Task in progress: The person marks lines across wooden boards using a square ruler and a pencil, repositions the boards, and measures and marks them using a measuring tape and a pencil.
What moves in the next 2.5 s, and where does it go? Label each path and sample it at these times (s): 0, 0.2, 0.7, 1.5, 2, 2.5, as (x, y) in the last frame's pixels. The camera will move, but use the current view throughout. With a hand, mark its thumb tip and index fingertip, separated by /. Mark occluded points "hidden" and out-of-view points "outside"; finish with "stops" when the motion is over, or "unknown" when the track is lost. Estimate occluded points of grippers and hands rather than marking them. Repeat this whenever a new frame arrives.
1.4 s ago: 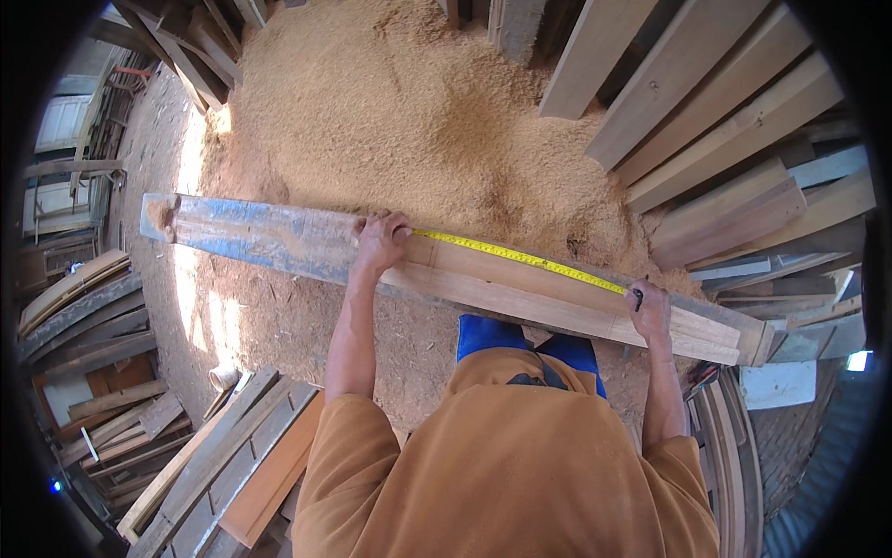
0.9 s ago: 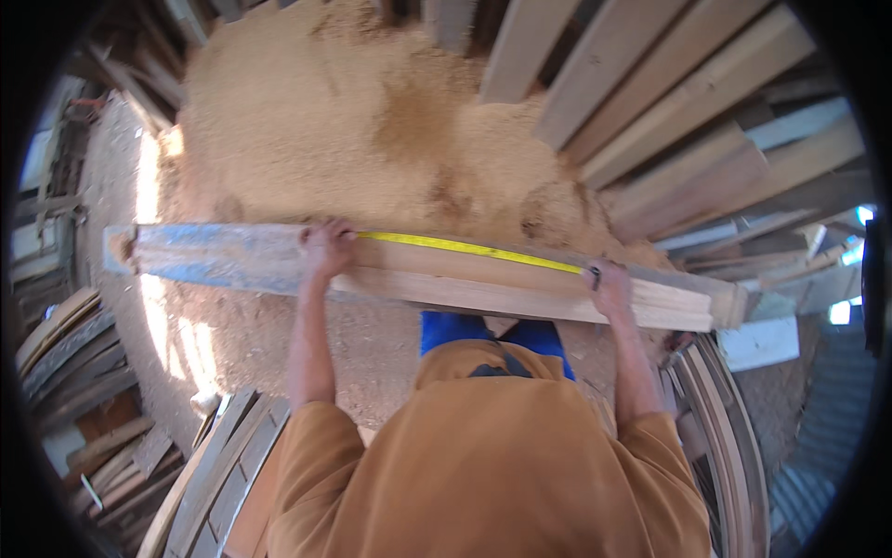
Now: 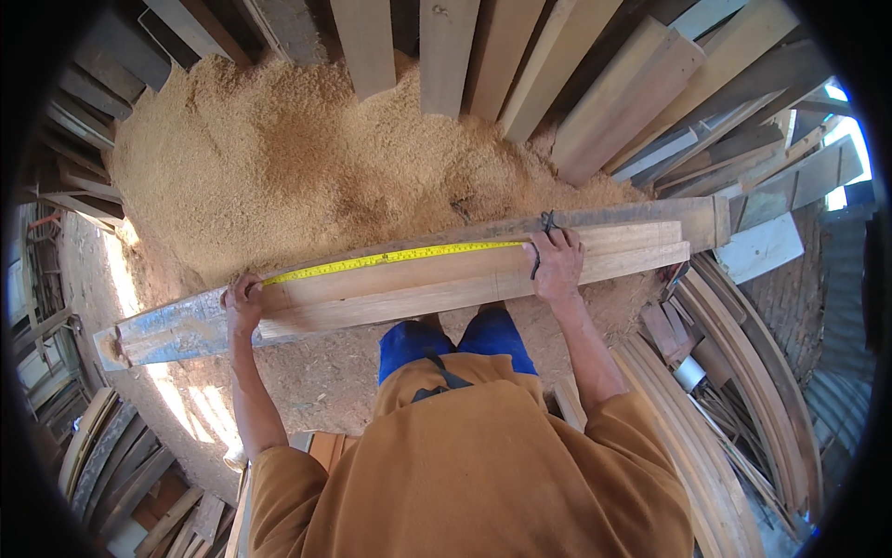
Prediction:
yellow tape measure: (538, 247) (537, 247) (566, 272) (584, 286) (600, 320) (597, 325)
long pale wooden board: (453, 268) (453, 268) (453, 268) (487, 231) (559, 231) (556, 231)
long pale wooden board: (477, 290) (477, 290) (477, 290) (514, 275) (576, 272) (576, 272)
left hand: (259, 287)/(259, 283) (255, 285)/(254, 282) (376, 272)/(357, 239) (433, 272)/(423, 233) (570, 241)/(565, 221) (571, 254)/(561, 218)
right hand: (527, 247)/(534, 237) (526, 246)/(534, 238) (556, 270)/(563, 265) (579, 279)/(584, 280) (609, 297)/(602, 306) (602, 326)/(604, 330)

